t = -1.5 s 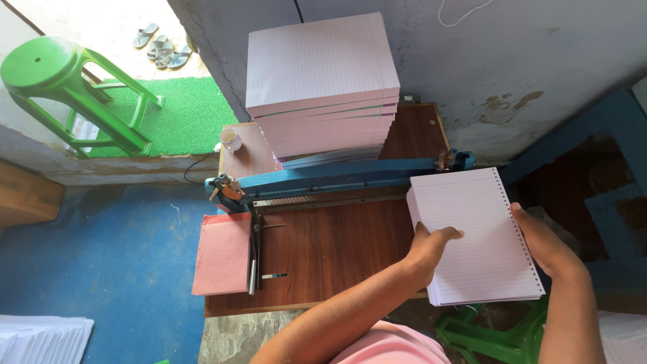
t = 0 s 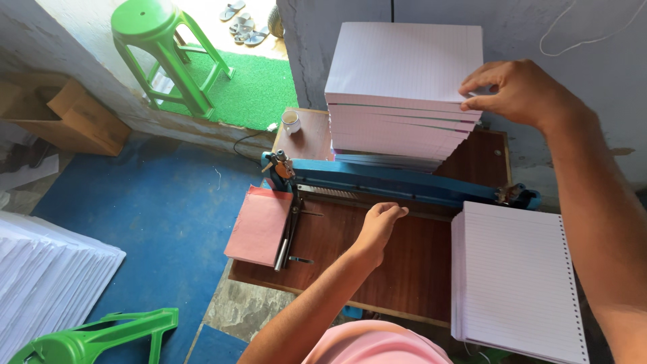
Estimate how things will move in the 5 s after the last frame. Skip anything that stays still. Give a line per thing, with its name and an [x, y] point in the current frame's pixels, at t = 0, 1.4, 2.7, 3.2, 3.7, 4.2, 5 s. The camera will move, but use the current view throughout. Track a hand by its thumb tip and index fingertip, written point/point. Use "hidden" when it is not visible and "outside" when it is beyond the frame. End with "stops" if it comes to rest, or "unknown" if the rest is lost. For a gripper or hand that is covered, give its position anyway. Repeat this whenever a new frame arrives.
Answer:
lined sheets with teal back cover: [406, 63] [408, 58] [413, 80] [412, 76] [419, 62] [429, 65] [356, 219]
left hand: [404, 210]/[399, 206] [406, 178]/[410, 180] [389, 112]/[401, 121] [390, 109]/[401, 118] [374, 100]/[404, 117] [351, 108]/[383, 111] [300, 247]/[312, 251]
right hand: [465, 109]/[466, 91] [466, 91]/[472, 85] [475, 120]/[473, 129] [487, 101]/[479, 108] [492, 87]/[490, 86] [507, 109]/[498, 103] [411, 262]/[404, 254]

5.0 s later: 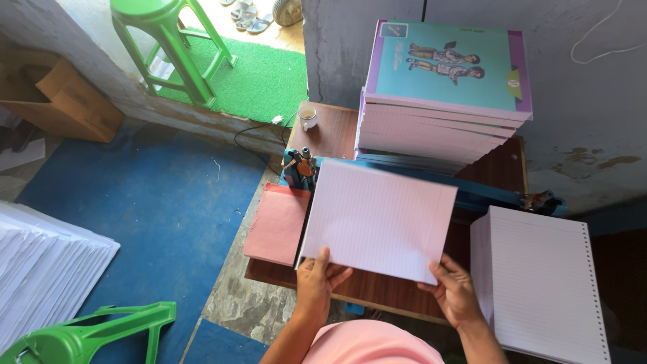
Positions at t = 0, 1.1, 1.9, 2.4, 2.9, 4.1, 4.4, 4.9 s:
lined sheets with teal back cover: [378, 220] [374, 234] [375, 231] [374, 230] [372, 232] [366, 228] stops
left hand: [324, 248]/[336, 252] [335, 244]/[343, 249] [341, 241]/[334, 248] [332, 249]/[337, 246] [331, 257]/[336, 254] [331, 245]/[332, 245] [332, 244]/[330, 244] [324, 243]/[328, 243]
right hand: [433, 265]/[425, 256] [420, 257]/[416, 254] [406, 271]/[419, 242] [408, 271]/[419, 242] [409, 275]/[419, 245] [399, 269]/[409, 244] [398, 270]/[409, 244] [405, 256]/[415, 238]

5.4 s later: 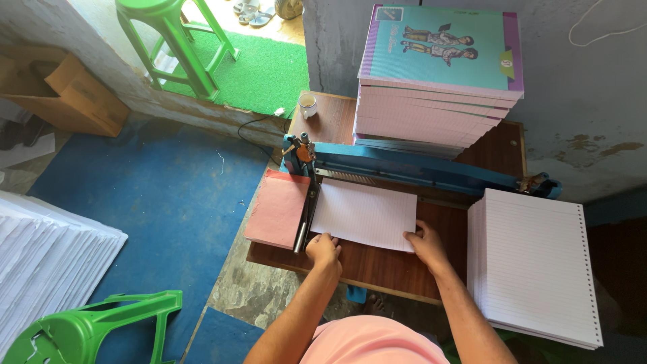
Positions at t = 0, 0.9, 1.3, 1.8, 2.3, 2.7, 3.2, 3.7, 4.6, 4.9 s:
left hand: [327, 231]/[329, 230] [336, 226]/[335, 230] [334, 233]/[336, 231] [338, 239]/[337, 241] [338, 241]/[337, 244] [338, 244]/[340, 243] [339, 242]/[340, 243] [340, 242]/[339, 242] [353, 267]/[353, 246] [359, 257]/[372, 240]
right hand: [403, 233]/[414, 220] [394, 252]/[404, 219] [396, 253]/[408, 220] [396, 254]/[410, 220] [398, 256]/[412, 221] [398, 254]/[402, 227] [399, 254]/[402, 226] [397, 257]/[412, 222] [411, 247]/[413, 241] [415, 257]/[418, 250]

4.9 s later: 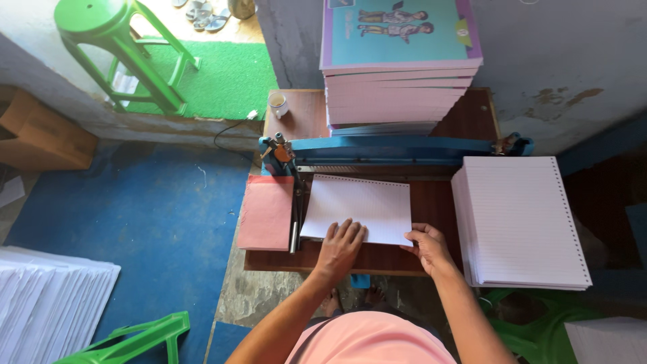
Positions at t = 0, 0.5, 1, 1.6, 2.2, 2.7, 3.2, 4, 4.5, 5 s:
lined sheets with teal back cover: [358, 209] [370, 192] [377, 174] [474, 210] [528, 226] [525, 224] [525, 223] [522, 221] [512, 216] [512, 216]
left hand: [353, 243]/[362, 224] [348, 204]/[359, 190] [340, 170]/[346, 168] [434, 198]/[432, 198] [492, 216]/[482, 215] [490, 210]/[478, 215] [489, 213]/[466, 216] [511, 202]/[481, 207] [460, 184]/[449, 187] [404, 153]/[398, 154]
right hand: [406, 232]/[408, 226] [415, 197]/[411, 195] [419, 192]/[416, 184] [519, 215]/[517, 206] [570, 224]/[573, 216] [568, 226]/[569, 214] [571, 213]/[572, 214] [565, 205]/[555, 216] [576, 167]/[590, 160] [434, 83]/[436, 61]

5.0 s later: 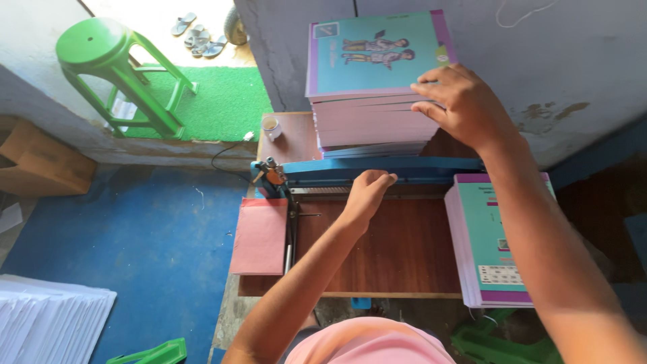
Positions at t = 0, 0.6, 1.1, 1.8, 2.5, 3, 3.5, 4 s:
left hand: [392, 176]/[387, 176] [361, 173]/[359, 171] [345, 133]/[345, 131] [358, 89]/[355, 81] [374, 87]/[366, 75] [380, 92]/[372, 81] [379, 86]/[377, 69] [368, 73]/[375, 66]
right hand: [416, 109]/[416, 88] [406, 86]/[404, 78] [404, 87]/[403, 78] [408, 87]/[405, 80] [408, 85]/[407, 77] [409, 82]/[408, 80] [409, 64]/[412, 65] [454, 77]/[478, 39]

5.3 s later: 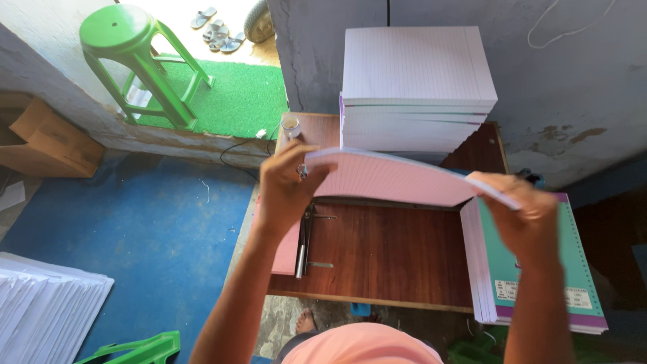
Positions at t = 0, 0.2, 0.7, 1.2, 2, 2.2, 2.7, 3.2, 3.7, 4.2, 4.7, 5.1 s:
lined sheets with teal and purple front cover: [404, 175] [385, 202] [373, 223] [373, 224] [375, 221] [377, 220] [376, 219] [374, 223] [373, 226] [368, 245] [367, 232] [364, 230]
left hand: [331, 167]/[327, 157] [328, 196]/[328, 189] [325, 219]/[323, 209] [321, 216]/[322, 206] [321, 216]/[324, 207] [322, 213]/[326, 210] [320, 214]/[325, 211] [319, 217]/[323, 212] [303, 221]/[322, 224] [321, 246]/[324, 250] [327, 233]/[327, 234] [335, 239]/[325, 228]
right hand: [482, 191]/[480, 182] [438, 213]/[436, 205] [418, 231]/[422, 214] [421, 230]/[418, 220] [425, 227]/[421, 221] [426, 225]/[421, 223] [435, 225]/[433, 220] [436, 229]/[432, 224] [445, 241]/[435, 239] [424, 265]/[420, 266] [415, 250]/[411, 251] [410, 246]/[409, 242]

